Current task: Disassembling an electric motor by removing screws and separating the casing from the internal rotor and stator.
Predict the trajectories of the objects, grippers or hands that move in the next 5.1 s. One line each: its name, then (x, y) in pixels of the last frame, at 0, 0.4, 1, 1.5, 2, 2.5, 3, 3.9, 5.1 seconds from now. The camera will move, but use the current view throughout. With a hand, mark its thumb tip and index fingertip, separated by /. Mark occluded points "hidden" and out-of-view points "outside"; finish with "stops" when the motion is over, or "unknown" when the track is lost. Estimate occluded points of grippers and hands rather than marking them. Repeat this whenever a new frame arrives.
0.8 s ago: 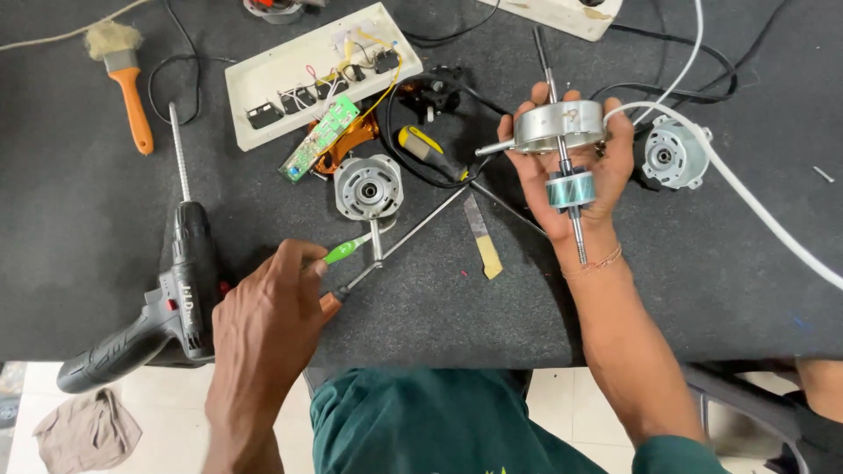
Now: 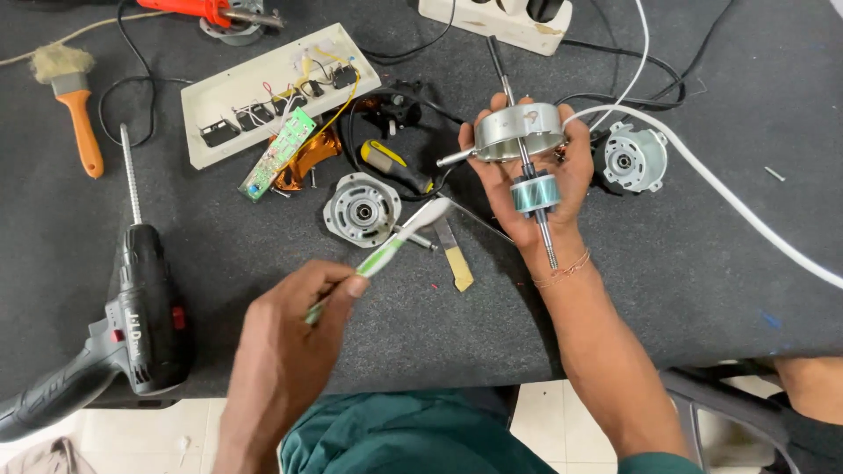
green and white toothbrush: (381, 257) (472, 258) (471, 234) (494, 276) (445, 204) (426, 198) (441, 181) (442, 156) (440, 150)
motor casing with rotor and shaft: (523, 151) (520, 159) (515, 159) (509, 163) (505, 169) (485, 173) (482, 167) (505, 130) (487, 137)
left hand: (359, 285)/(359, 302) (446, 273)/(449, 266) (443, 273)/(446, 268) (455, 288)/(463, 290) (430, 232)/(423, 223) (413, 232)/(406, 242) (430, 214)/(415, 218) (422, 179)/(416, 187) (421, 166)/(423, 173)
right hand: (566, 112)/(528, 109) (566, 114)/(525, 109) (553, 115)/(506, 117) (543, 117)/(514, 129) (573, 117)/(490, 120) (542, 119)/(457, 132) (518, 128)/(442, 133) (557, 101)/(486, 97) (575, 117)/(469, 82)

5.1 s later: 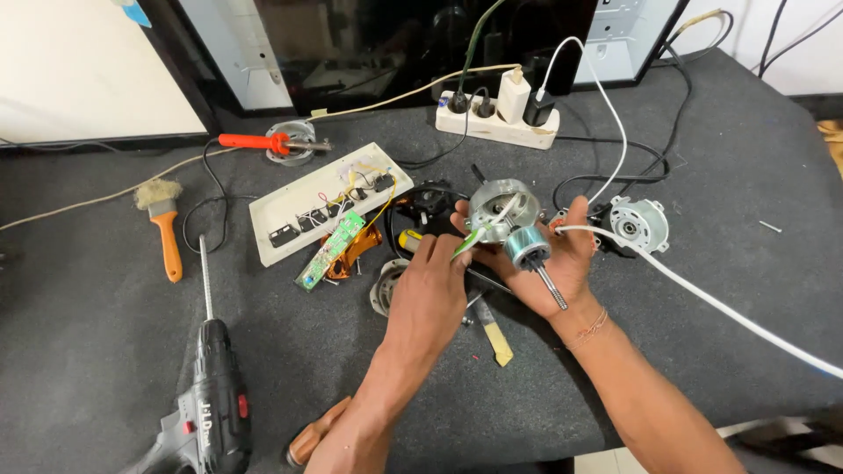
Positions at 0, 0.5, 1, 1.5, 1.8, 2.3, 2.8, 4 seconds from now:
green and white toothbrush: (474, 237) (475, 265) (600, 165) (711, 298) (780, 381) (644, 320) (762, 364) (455, 205)
motor casing with rotor and shaft: (512, 224) (502, 251) (534, 295) (498, 250) (505, 243) (523, 116) (517, 95) (488, 185)
white charging cable: (665, 273) (665, 273) (650, 204) (758, 211) (674, 293) (630, 286) (694, 278) (600, 268)
left hand: (459, 252)/(460, 257) (468, 294)/(450, 297) (590, 188)/(571, 199) outside/(831, 398) (719, 388)/(731, 377) (603, 333)/(634, 295) (743, 375)/(785, 351) (448, 211)/(443, 225)
right hand: (584, 203)/(492, 183) (578, 223)/(481, 204) (498, 199)/(466, 220) (528, 219)/(468, 209) (531, 203)/(469, 216) (574, 79)/(477, 80) (574, 50)/(486, 56) (526, 141)/(465, 154)

